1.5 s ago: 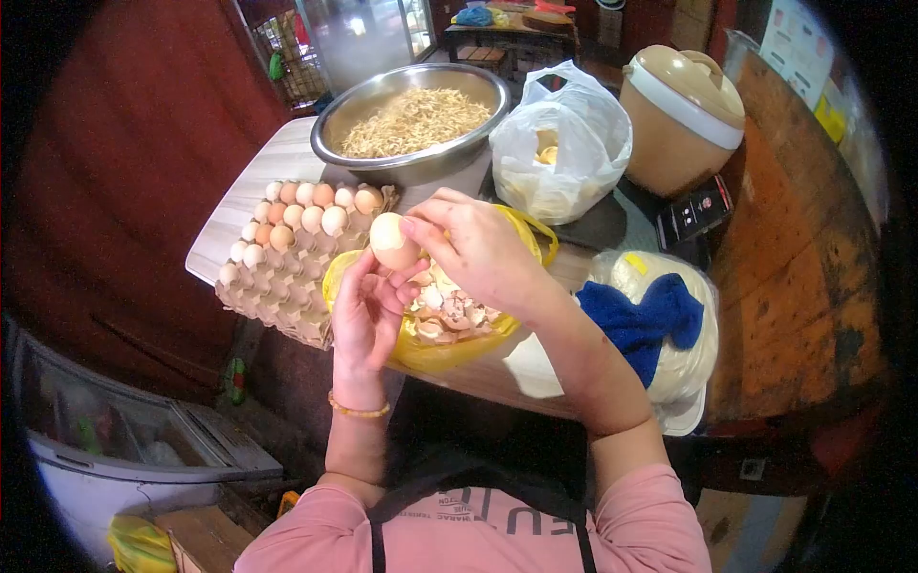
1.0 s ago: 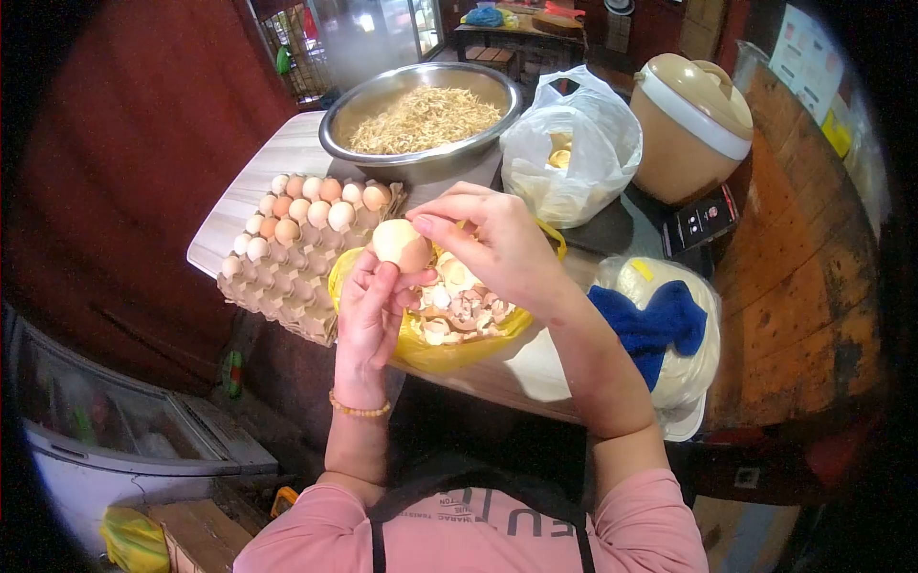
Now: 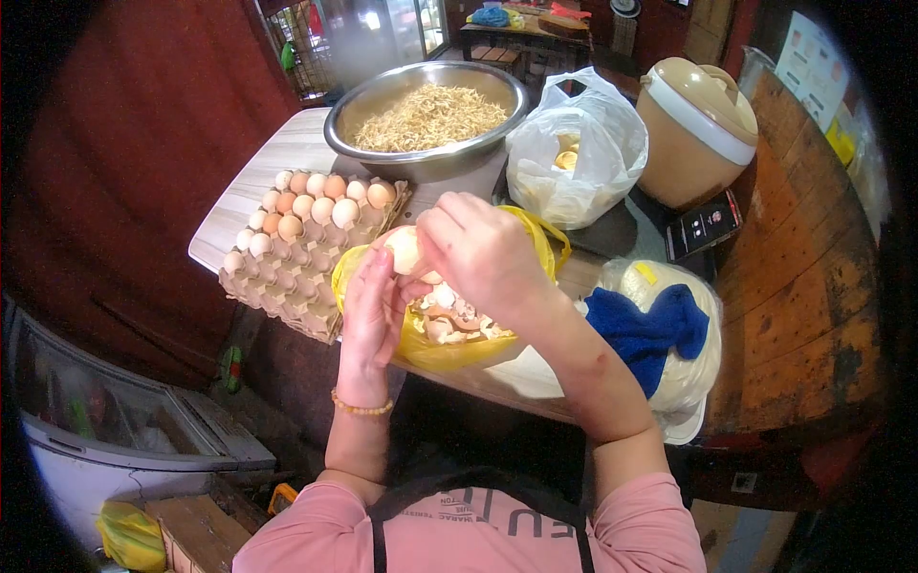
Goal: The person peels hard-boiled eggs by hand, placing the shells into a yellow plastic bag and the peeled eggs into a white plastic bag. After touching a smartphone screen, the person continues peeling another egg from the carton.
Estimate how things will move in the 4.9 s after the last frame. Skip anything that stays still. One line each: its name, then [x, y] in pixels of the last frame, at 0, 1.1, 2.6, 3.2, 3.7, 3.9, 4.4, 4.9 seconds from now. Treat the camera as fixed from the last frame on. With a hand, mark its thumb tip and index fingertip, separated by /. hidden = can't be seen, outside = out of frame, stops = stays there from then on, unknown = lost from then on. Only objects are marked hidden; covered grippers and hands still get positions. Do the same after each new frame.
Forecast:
hard-boiled egg: [406, 251] [426, 252] [405, 253] stops
left hand: [383, 248]/[405, 229] [438, 274]/[396, 210] [381, 238]/[414, 237] [386, 237]/[400, 229] [381, 239]/[400, 230] [380, 242]/[405, 232] stops
right hand: [431, 249]/[438, 238] [431, 236]/[426, 214] [428, 253]/[434, 239] [435, 222]/[436, 213] [423, 240]/[412, 216] [424, 241]/[412, 220] stops

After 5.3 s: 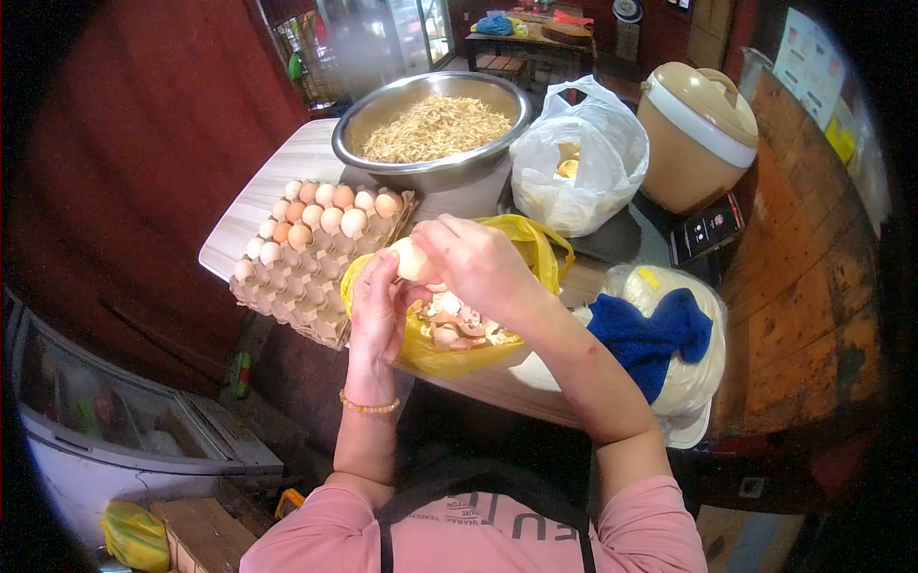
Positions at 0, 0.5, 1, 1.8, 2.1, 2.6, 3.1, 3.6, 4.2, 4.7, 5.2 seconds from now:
left hand: [389, 249]/[412, 247] [397, 243]/[419, 244] [395, 243]/[411, 229] [403, 247]/[417, 246] [404, 243]/[417, 246] [408, 246]/[410, 235] [411, 246]/[416, 234] [409, 249]/[417, 240] [401, 248]/[409, 234] [408, 251]/[403, 232] [402, 254]/[405, 243]
right hand: [432, 253]/[424, 231] [439, 239]/[444, 231] [467, 223]/[472, 219] [439, 255]/[444, 243] [442, 256]/[445, 247] [442, 231]/[454, 229] [439, 243]/[440, 219] [435, 242]/[431, 232] [441, 231]/[446, 225] [438, 237]/[434, 222] [440, 257]/[437, 243]

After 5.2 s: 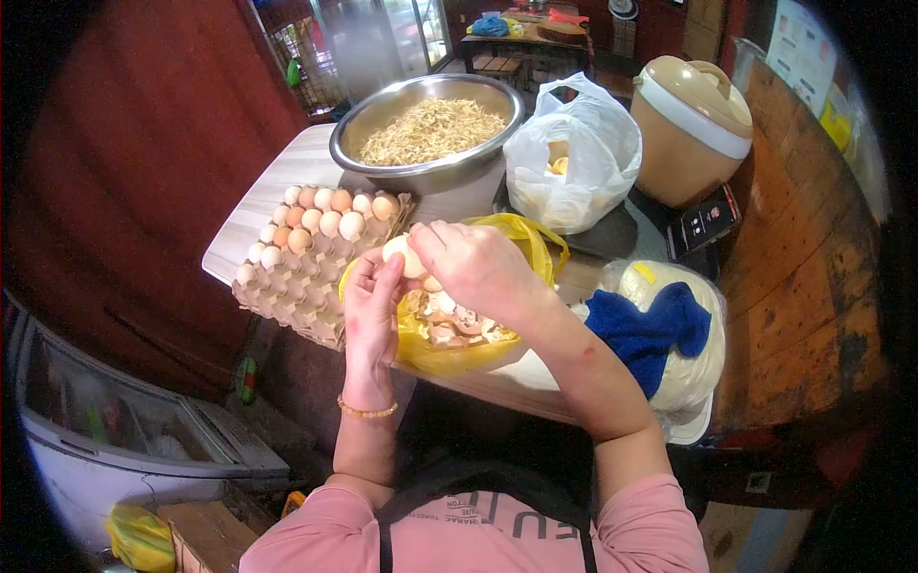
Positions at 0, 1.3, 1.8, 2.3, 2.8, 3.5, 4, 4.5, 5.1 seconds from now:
hard-boiled egg: [406, 256] [410, 258] [409, 254] [410, 259] [411, 257] [424, 246] [416, 235] [418, 248] [411, 255]
left hand: [395, 254]/[398, 243] [399, 257]/[404, 239] [395, 256]/[400, 237] [397, 258]/[405, 244] [398, 261]/[405, 234] [431, 273]/[387, 207] [427, 260]/[405, 214] [415, 259]/[410, 230] [390, 251]/[412, 242]
right hand: [432, 256]/[428, 243] [427, 254]/[427, 240] [428, 236]/[431, 226] [432, 256]/[438, 247] [432, 238]/[439, 232] [429, 241]/[433, 214] [423, 231]/[419, 198] [424, 235]/[423, 219] [426, 248]/[417, 230]

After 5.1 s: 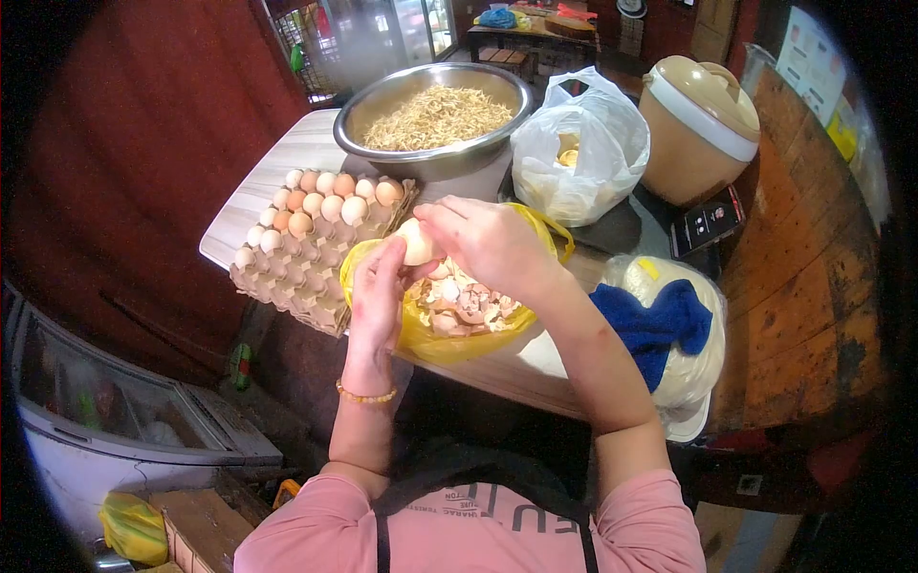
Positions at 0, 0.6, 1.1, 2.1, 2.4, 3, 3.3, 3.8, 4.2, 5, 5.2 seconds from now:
hard-boiled egg: [417, 241] [414, 241] [415, 242] [412, 235] [421, 242] [424, 245] [425, 237] [423, 232] [433, 245] [425, 262] [423, 265]
left hand: [396, 235]/[418, 228] [388, 234]/[413, 227] [385, 232]/[417, 226] [389, 229]/[413, 218] [418, 240]/[415, 215] [425, 243]/[416, 214] [426, 240]/[411, 207] [430, 245]/[412, 210] [448, 265]/[418, 214] [444, 282]/[417, 224] [442, 285]/[415, 227]
right hand: [434, 233]/[426, 214] [438, 219]/[439, 209] [425, 229]/[420, 214] [426, 218]/[421, 206] [430, 221]/[429, 208] [436, 227]/[443, 220] [431, 213]/[436, 190] [426, 219]/[433, 204] [430, 228]/[438, 204] [418, 256]/[433, 236] [415, 259]/[428, 239]

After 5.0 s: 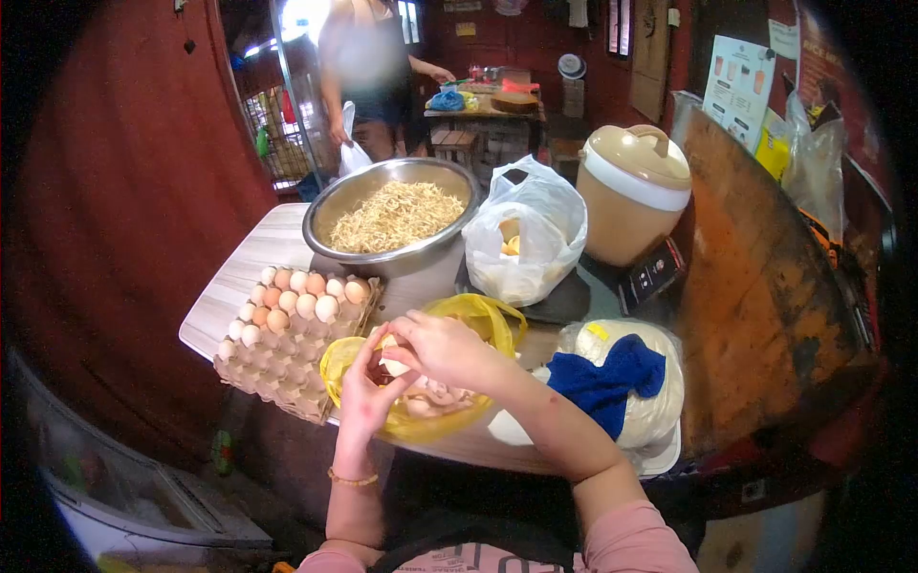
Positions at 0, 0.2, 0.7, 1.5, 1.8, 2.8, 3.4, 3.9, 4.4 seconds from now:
hard-boiled egg: [396, 355] [394, 358] [385, 367] [269, 332] [358, 351] [370, 364] [371, 362] [370, 351] [377, 344]
left hand: [414, 371]/[386, 322] [412, 373]/[385, 325] [402, 377]/[371, 328] [307, 333]/[257, 307] [383, 356]/[339, 318] [392, 372]/[360, 341] [394, 371]/[364, 336] [390, 363]/[360, 328] [395, 359]/[364, 322]
right hand: [390, 351]/[401, 332] [387, 353]/[397, 335] [380, 360]/[392, 345] [411, 331]/[408, 293] [388, 347]/[389, 299] [377, 365]/[367, 339] [392, 358]/[388, 348] [403, 329]/[400, 320] [426, 338]/[422, 320]

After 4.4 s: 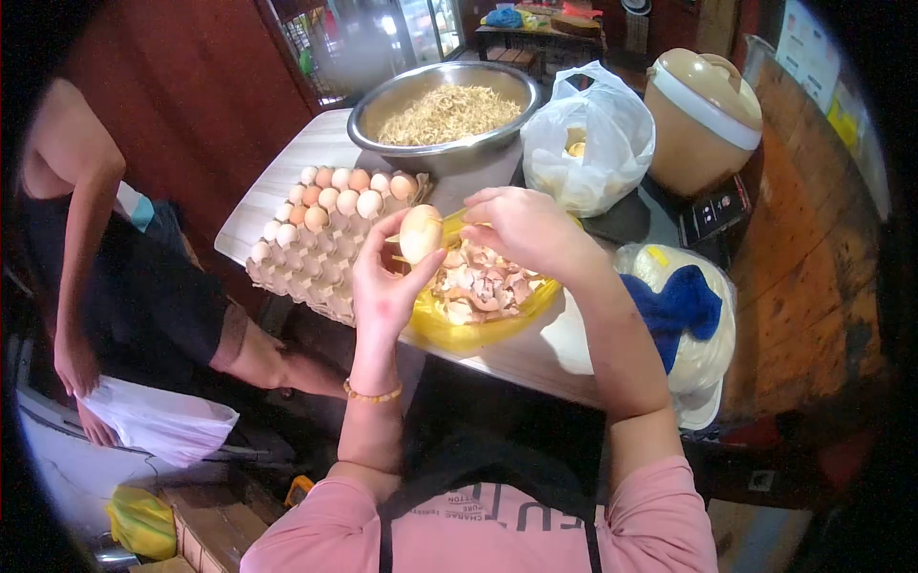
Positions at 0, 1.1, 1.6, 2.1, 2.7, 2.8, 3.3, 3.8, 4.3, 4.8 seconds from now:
hard-boiled egg: [420, 233] [425, 238] [427, 237] [425, 241] [426, 239] [426, 238] [437, 235] [433, 237] [443, 233] [432, 235]
left hand: [439, 251]/[408, 209] [430, 239]/[426, 219] [431, 243]/[425, 212] [430, 243]/[425, 218] [434, 248]/[425, 217] [436, 247]/[425, 214] [438, 238]/[429, 205] [431, 237]/[430, 213] [440, 251]/[430, 210] [417, 236]/[426, 216]
right hand: [476, 229]/[473, 210] [448, 219]/[453, 213] [452, 203]/[458, 205] [440, 225]/[439, 213] [443, 216]/[448, 211] [439, 218]/[439, 209] [444, 214]/[441, 204] [446, 204]/[446, 203] [466, 176]/[469, 183] [470, 167]/[458, 186]

